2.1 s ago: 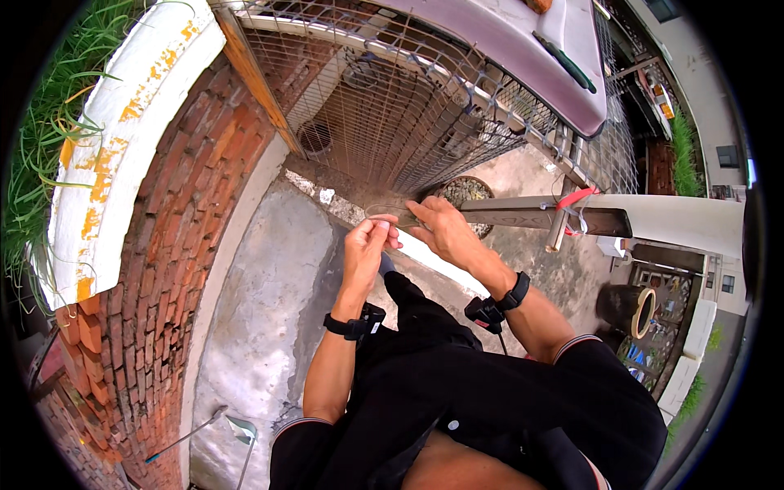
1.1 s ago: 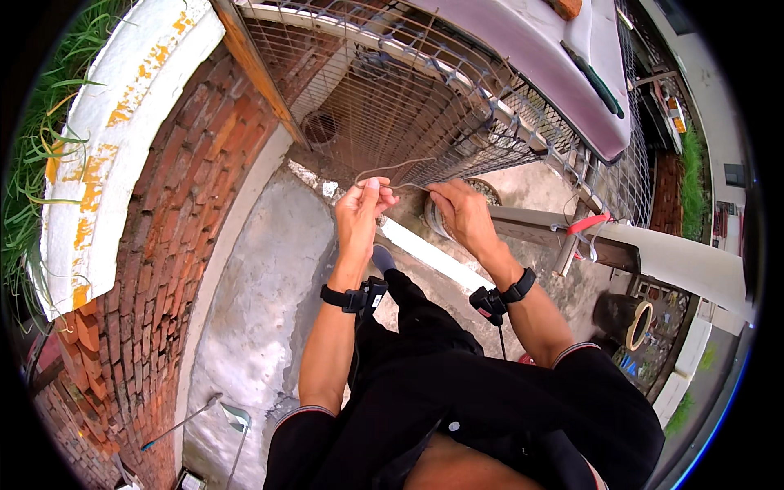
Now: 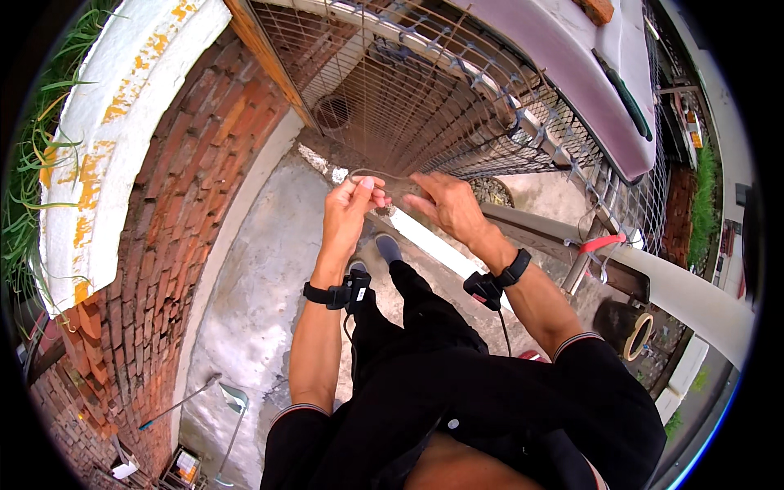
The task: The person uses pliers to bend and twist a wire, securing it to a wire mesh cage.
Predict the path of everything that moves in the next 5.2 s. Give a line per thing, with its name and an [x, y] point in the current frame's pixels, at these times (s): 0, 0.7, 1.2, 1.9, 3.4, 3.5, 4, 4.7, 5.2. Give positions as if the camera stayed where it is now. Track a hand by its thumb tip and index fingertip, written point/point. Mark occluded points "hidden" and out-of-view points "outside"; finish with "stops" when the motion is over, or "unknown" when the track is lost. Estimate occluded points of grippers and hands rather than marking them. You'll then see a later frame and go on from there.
thin bent metal wire: [380, 175] [399, 176] [390, 175] [402, 157] [405, 132] [405, 132] [406, 130] [409, 124] [410, 123]
left hand: [368, 178]/[382, 185] [384, 173]/[397, 178] [377, 174]/[391, 179] [378, 168]/[395, 167] [383, 131]/[398, 132] [385, 130]/[399, 131] [384, 130]/[397, 131] [385, 121]/[398, 124] [386, 114]/[399, 121]
right hand: [409, 204]/[415, 178] [448, 190]/[441, 193] [434, 199]/[424, 197] [445, 159]/[437, 161] [444, 136]/[436, 132] [444, 137]/[438, 133] [437, 132]/[431, 129] [439, 134]/[434, 131] [440, 136]/[437, 135]

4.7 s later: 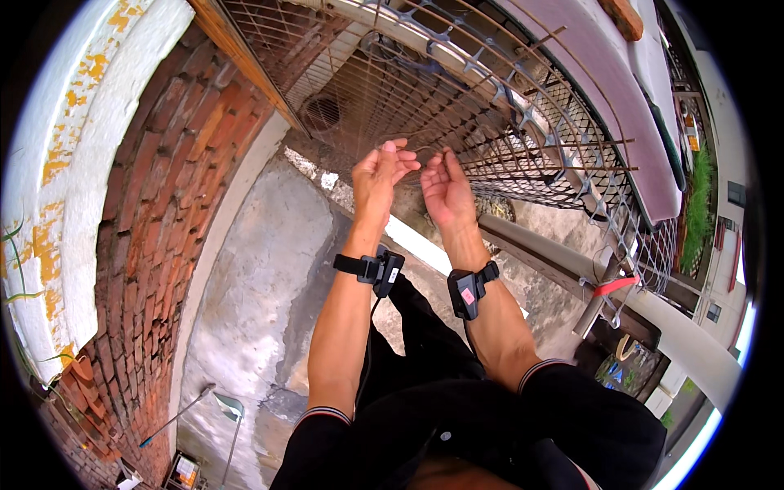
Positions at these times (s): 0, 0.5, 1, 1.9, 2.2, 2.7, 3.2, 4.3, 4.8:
thin bent metal wire: [416, 143] [419, 142] [420, 142] [432, 155] [422, 152] [417, 143] [423, 149] stops
left hand: [390, 142]/[404, 143] [392, 134]/[406, 140] [391, 132]/[405, 139] [426, 141]/[431, 146] [402, 134]/[415, 143] [400, 128]/[409, 136] [412, 138]/[420, 146] stops
right hand: [450, 154]/[445, 150] [451, 156]/[447, 154] [451, 158]/[445, 155] [435, 201]/[432, 194] [450, 200]/[447, 194] [460, 182]/[464, 173] [463, 179]/[461, 177] [457, 175]/[460, 169] [459, 174]/[457, 172]

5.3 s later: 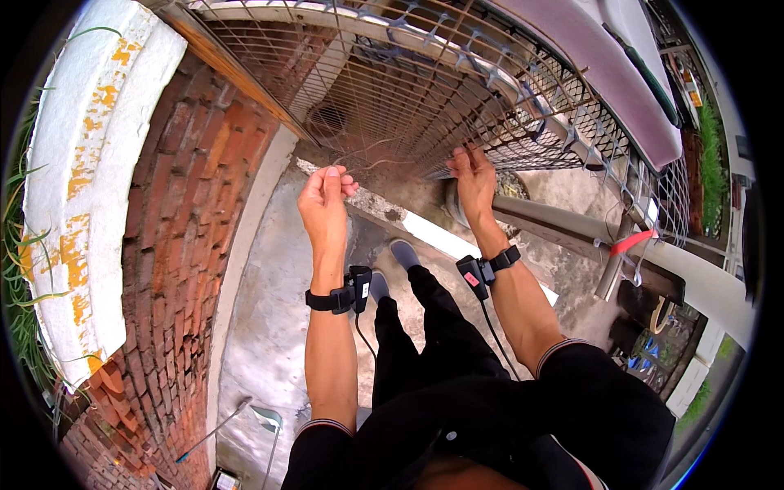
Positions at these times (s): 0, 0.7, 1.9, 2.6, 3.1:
thin bent metal wire: [365, 156] [438, 150] [482, 150] [492, 134] [474, 135]
left hand: [333, 168]/[344, 169] [428, 166]/[422, 160] [458, 150]/[449, 145] [481, 130]/[471, 126] [460, 132]/[450, 129]
right hand: [457, 149]/[464, 144] [457, 186]/[456, 170] [480, 204]/[476, 187] [490, 208]/[486, 192] [481, 217]/[476, 204]

